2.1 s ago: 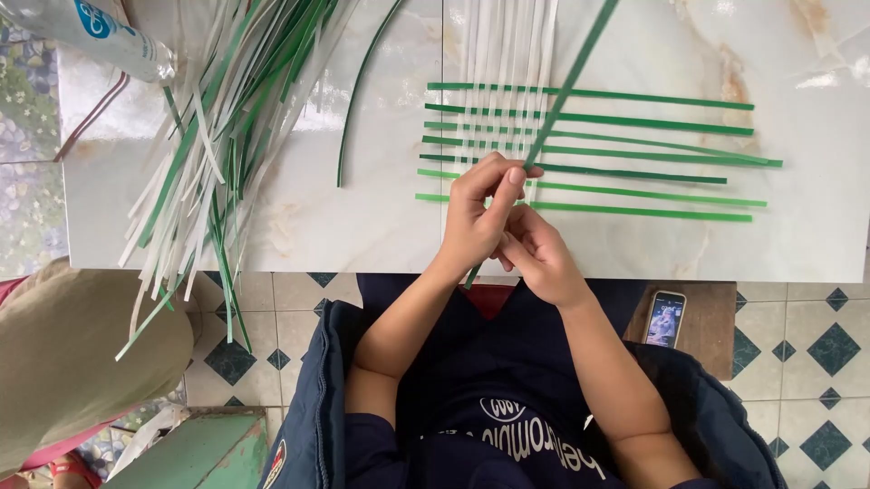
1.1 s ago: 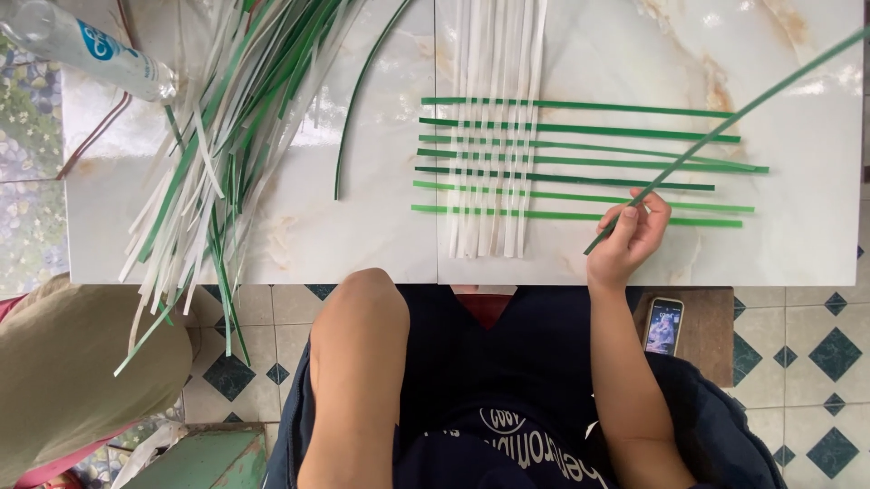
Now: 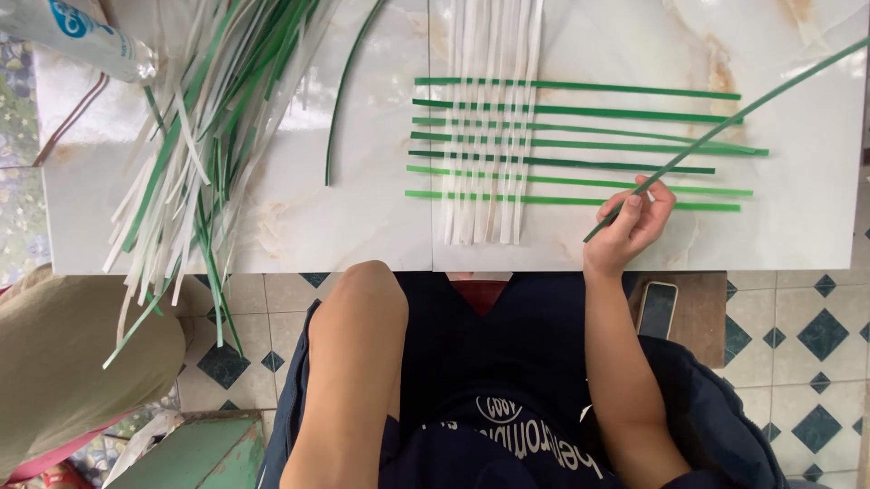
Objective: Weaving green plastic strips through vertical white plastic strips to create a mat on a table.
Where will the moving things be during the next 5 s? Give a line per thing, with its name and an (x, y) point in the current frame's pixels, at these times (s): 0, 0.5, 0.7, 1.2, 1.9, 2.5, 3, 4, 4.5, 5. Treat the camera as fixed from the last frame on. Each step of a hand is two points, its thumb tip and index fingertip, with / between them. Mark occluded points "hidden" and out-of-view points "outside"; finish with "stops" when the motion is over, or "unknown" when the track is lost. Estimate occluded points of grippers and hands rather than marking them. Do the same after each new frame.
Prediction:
dark green plastic strip: (715, 130) (711, 132) (707, 123) (680, 115) (569, 56) (577, 73) (595, 83) (593, 96) (663, 74) (597, 117)
left hand: (308, 194)/(299, 216) (531, 121)/(526, 85) (547, 138)/(545, 88) (533, 140)/(533, 107) (533, 142)/(525, 96) (531, 140)/(528, 116) stops
right hand: (640, 198)/(641, 185) (632, 201)/(631, 190) (625, 202)/(623, 192) (623, 179)/(624, 172) (599, 29)/(599, 45) (590, 49)/(589, 48) (607, 64)/(611, 74) (609, 80)/(611, 90) (660, 95)/(644, 97) (699, 175)/(698, 195)

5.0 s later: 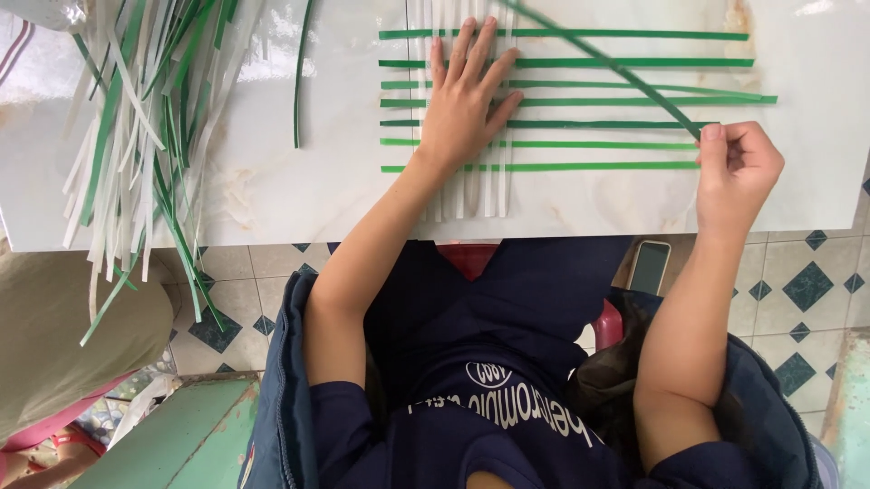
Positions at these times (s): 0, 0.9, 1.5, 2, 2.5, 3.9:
dark green plastic strip: (598, 57) (560, 204) (553, 138) (694, 111) (728, 119) (708, 151)
green and white woven strip mat: (466, 103) (466, 103) (466, 103) (473, 98) (490, 51) hidden
left hand: (521, 88)/(515, 57) (459, 201)/(447, 169) (423, 106)/(396, 79) (493, 68)/(484, 22) (511, 19)/outside unknown
right hand: (709, 124)/(706, 147) (655, 196)/(667, 204) (668, 171)/(660, 179) (659, 167)/(649, 160) (668, 164)/(655, 162) (642, 156)/(650, 160)

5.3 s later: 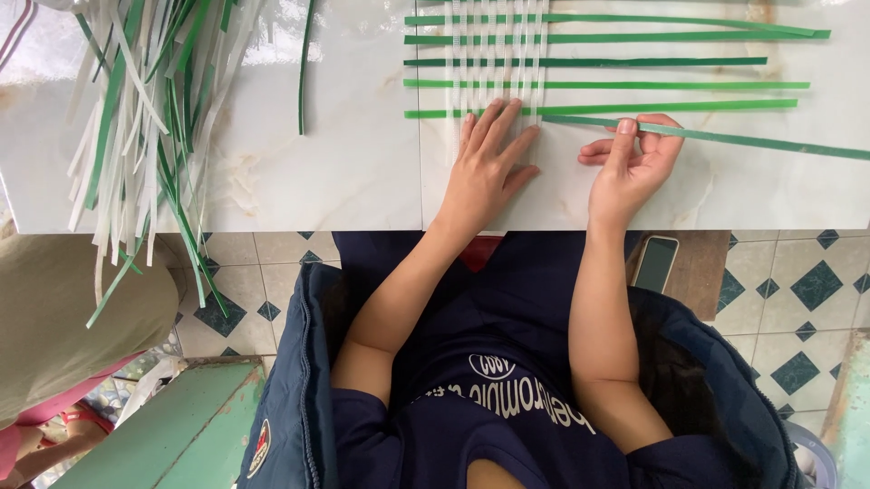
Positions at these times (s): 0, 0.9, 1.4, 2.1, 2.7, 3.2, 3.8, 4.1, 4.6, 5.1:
left hand: (538, 167)/(536, 131) (536, 165)/(539, 134) (538, 162)/(536, 133) (542, 160)/(532, 135) (543, 157)/(530, 135) (539, 160)/(529, 140) (542, 158)/(529, 140) (531, 160)/(527, 135) (522, 163)/(517, 133) (528, 156)/(516, 134)
right hand: (634, 125)/(645, 119) (627, 126)/(636, 122) (628, 120)/(647, 113) (627, 122)/(649, 115) (625, 124)/(649, 116) (628, 122)/(647, 126) (625, 120)/(643, 124) (623, 123)/(641, 128) (621, 123)/(643, 118) (610, 122)/(634, 115)

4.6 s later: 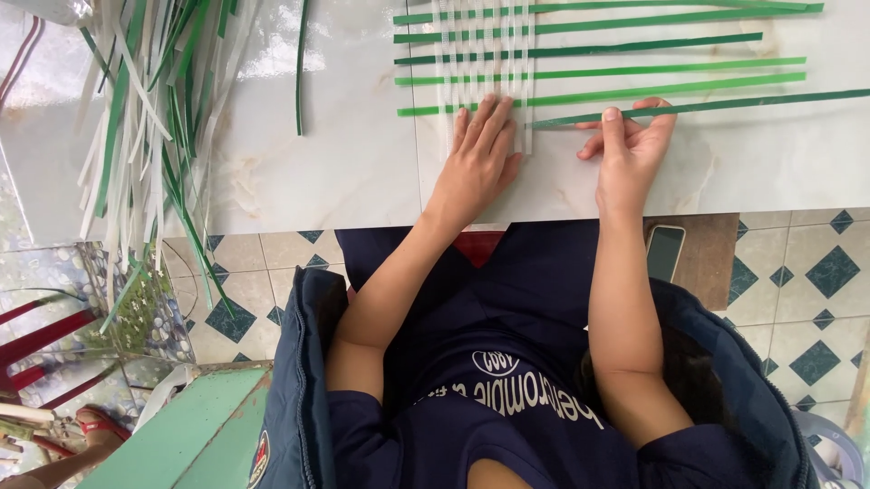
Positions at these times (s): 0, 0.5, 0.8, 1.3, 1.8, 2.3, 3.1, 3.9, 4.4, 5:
left hand: (518, 154)/(512, 124) (523, 146)/(511, 125) (525, 147)/(511, 125) (527, 148)/(512, 125) (528, 152)/(514, 125) (532, 148)/(515, 125) (508, 154)/(515, 114) (507, 139)/(514, 121) (514, 141)/(517, 124) (504, 144)/(515, 125)
right hand: (616, 109)/(638, 103) (605, 109)/(628, 100) (596, 110)/(623, 103) (599, 114)/(622, 103) (597, 115)/(619, 110) (603, 116)/(623, 111) (602, 114)/(621, 111) (605, 118)/(618, 114) (604, 120)/(619, 115) (601, 117)/(609, 116)

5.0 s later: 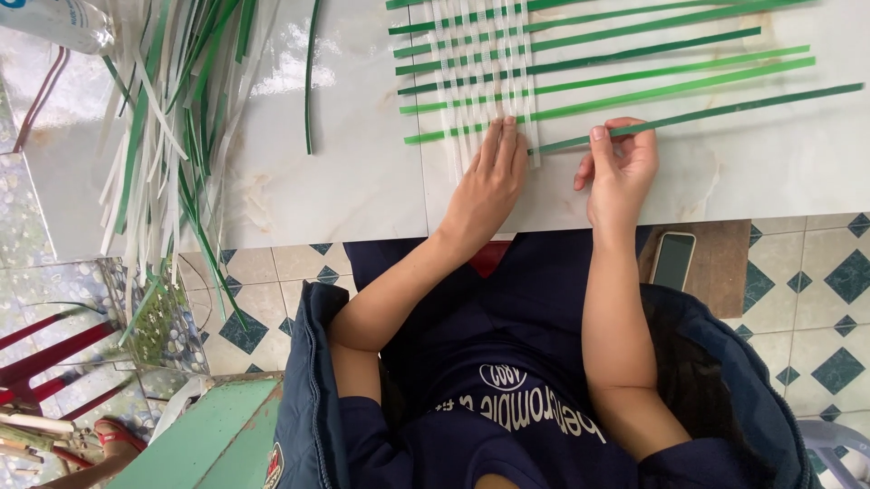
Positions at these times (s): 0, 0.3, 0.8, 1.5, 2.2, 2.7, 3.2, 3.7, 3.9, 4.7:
dark green plastic strip: (693, 115) (671, 123) (672, 121) (668, 153) (662, 150) (662, 147) (665, 148) (664, 148) (663, 145) (648, 142)
left hand: (507, 157)/(517, 138) (500, 156)/(514, 139) (510, 163)/(511, 146) (514, 170)/(507, 151) (496, 159)/(509, 156) (489, 162)/(505, 155) (491, 168)/(507, 153) (492, 173)/(506, 156) stops
right hand: (602, 128)/(611, 126) (594, 138)/(607, 131) (565, 153)/(578, 135) (561, 153)/(561, 146) (554, 153)/(557, 144) (556, 153)/(560, 148) (560, 153)/(568, 147) (563, 154)/(565, 148) (560, 155)/(563, 148) (543, 154)/(553, 147)

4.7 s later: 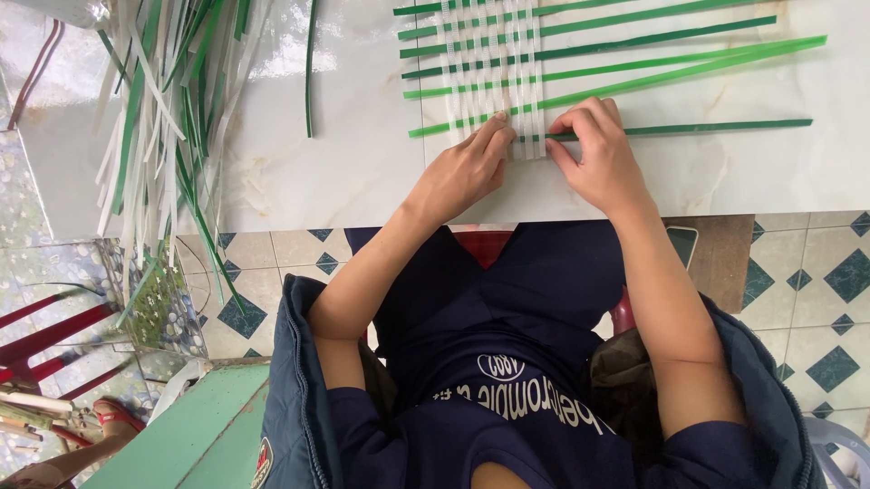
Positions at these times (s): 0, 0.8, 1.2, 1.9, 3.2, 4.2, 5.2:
left hand: (495, 159)/(503, 140) (499, 151)/(512, 123) (485, 112)/(497, 97) (478, 96)/(489, 107) (501, 156)/(509, 107) (508, 156)/(504, 107) (488, 170)/(499, 104)

